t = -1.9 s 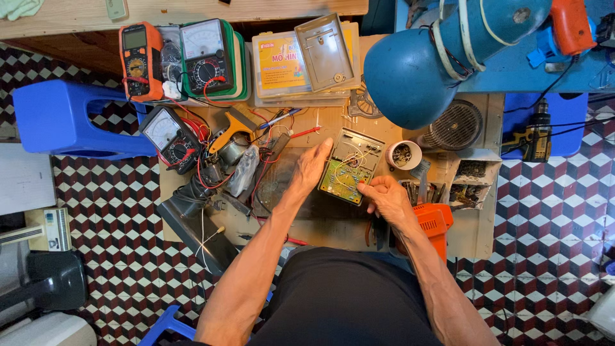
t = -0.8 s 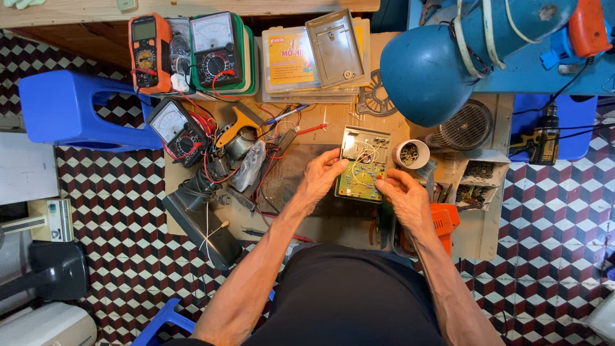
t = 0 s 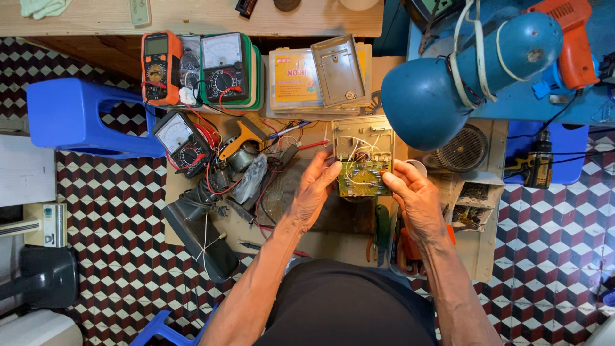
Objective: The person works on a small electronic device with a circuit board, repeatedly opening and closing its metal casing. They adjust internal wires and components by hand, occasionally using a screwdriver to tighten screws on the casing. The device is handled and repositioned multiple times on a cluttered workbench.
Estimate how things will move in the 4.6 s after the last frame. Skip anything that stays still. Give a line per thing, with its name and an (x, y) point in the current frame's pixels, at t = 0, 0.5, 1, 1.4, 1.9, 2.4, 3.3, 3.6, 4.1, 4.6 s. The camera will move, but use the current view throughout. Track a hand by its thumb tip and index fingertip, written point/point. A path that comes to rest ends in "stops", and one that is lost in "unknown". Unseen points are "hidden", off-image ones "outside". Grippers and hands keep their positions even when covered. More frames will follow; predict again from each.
beige analog multimeter with exposed circuit board: (364, 157) (367, 153) (371, 160) (372, 162) (373, 164) (380, 166) stops
left hand: (338, 166)/(342, 148) (343, 166)/(344, 144) (346, 168)/(348, 155) (347, 171)/(349, 156) (348, 172)/(350, 158) (354, 173)/(356, 157) (361, 181)/(354, 179) (359, 178)/(356, 178) (362, 180)/(350, 175) (353, 177)/(352, 175)
right hand: (387, 177)/(385, 161) (395, 170)/(388, 154) (400, 171)/(389, 163) (394, 176)/(386, 165) (390, 179)/(383, 165) (395, 180)/(388, 166) (390, 184)/(390, 173) (392, 182)/(390, 171) (388, 183)/(387, 172) (387, 183)/(386, 172)

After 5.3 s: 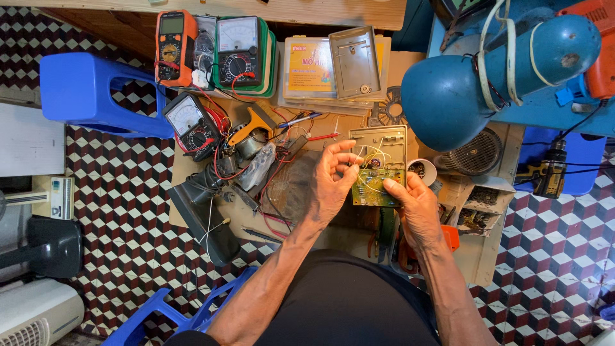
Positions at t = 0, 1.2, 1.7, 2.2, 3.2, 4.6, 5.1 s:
left hand: (359, 168)/(355, 143) (347, 162)/(344, 143) (347, 163)/(341, 138) (368, 168)/(370, 155) (355, 154)/(351, 151) (351, 146)/(351, 145) (337, 143)/(341, 136)

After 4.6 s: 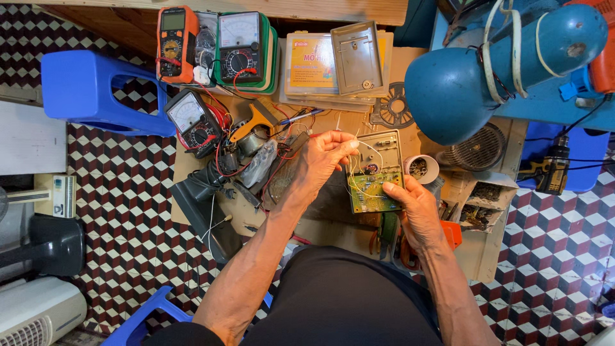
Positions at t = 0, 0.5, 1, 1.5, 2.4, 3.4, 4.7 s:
beige analog multimeter with exposed circuit board: (375, 171) (379, 169) (386, 169) (389, 171) (381, 174) (381, 173) (382, 149)
left hand: (353, 142)/(353, 141) (339, 139)/(343, 132) (338, 158)/(341, 152) (357, 160)/(360, 146) (355, 162)/(355, 150) (357, 161)/(356, 149) (374, 165)/(368, 155)
right hand: (389, 185)/(384, 176) (393, 183)/(388, 174) (398, 185)/(395, 170) (403, 187)/(396, 166) (396, 187)/(388, 171) (397, 188)/(390, 173) (398, 172)/(389, 155)

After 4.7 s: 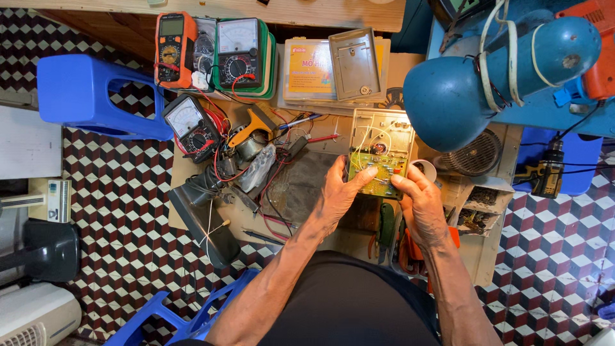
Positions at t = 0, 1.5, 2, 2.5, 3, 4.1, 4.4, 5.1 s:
left hand: (372, 170)/(366, 160) (376, 179)/(362, 158) (366, 167)/(355, 154) (364, 170)/(358, 155) (364, 169)/(356, 152) (367, 188)/(367, 151) (366, 165)/(366, 149) (370, 171)/(360, 151)
right hand: (396, 177)/(387, 160) (390, 182)/(391, 172) (409, 169)/(392, 162) (417, 178)/(394, 160) (406, 183)/(393, 167) (415, 180)/(404, 167) (406, 183)/(397, 168) (394, 172)/(394, 158)

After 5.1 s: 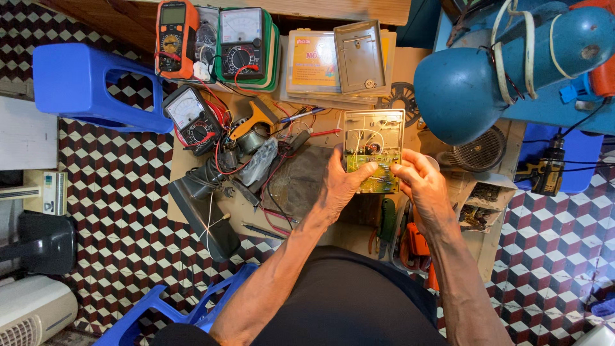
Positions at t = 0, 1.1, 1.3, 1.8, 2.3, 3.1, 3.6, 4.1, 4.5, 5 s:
beige analog multimeter with exposed circuit board: (374, 152) (377, 155) (380, 153) (382, 153) (383, 155) (388, 155) (385, 156) (380, 144) (389, 151) (389, 163)
left hand: (374, 165)/(362, 146) (378, 172)/(362, 148) (380, 170)/(365, 147) (380, 169)/(365, 144) (383, 171)/(366, 147) (385, 172)/(370, 150) (383, 161)/(382, 147) (382, 158)/(373, 139) (392, 184)/(378, 138) (371, 159)/(366, 138)
right hand: (397, 168)/(397, 153) (387, 170)/(392, 151) (389, 164)/(398, 146) (392, 169)/(398, 151) (392, 170)/(397, 157) (396, 170)/(401, 158) (408, 161)/(407, 146) (411, 166)/(424, 145) (396, 169)/(401, 148) (399, 181)/(404, 154)

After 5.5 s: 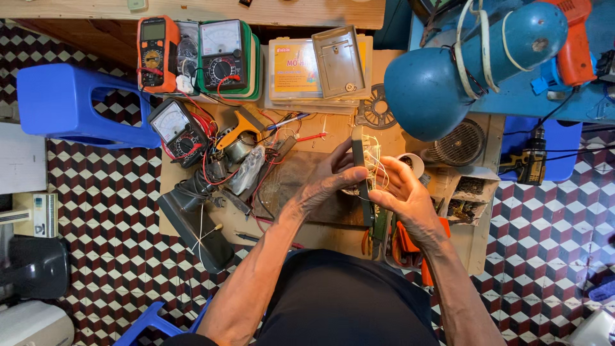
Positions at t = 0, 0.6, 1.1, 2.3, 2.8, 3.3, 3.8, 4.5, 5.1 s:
beige analog multimeter with exposed circuit board: (363, 175) (371, 172) (365, 159) (371, 153) (388, 171) (385, 172) (386, 175) (378, 182) (374, 199)
left hand: (359, 173)/(355, 136) (366, 165)/(358, 135) (352, 147)/(332, 133) (365, 182)/(363, 166) (387, 200)/(387, 185) (389, 203)/(394, 190) (387, 206)/(389, 196) (380, 214)/(393, 205) (372, 233)/(396, 229)
right hand: (373, 195)/(382, 159) (384, 183)/(385, 159) (387, 186)/(386, 162) (411, 162)/(386, 151) (431, 154)/(386, 146) (425, 153)/(383, 146) (425, 153)/(384, 148) (409, 159)/(372, 158) (397, 170)/(365, 174)

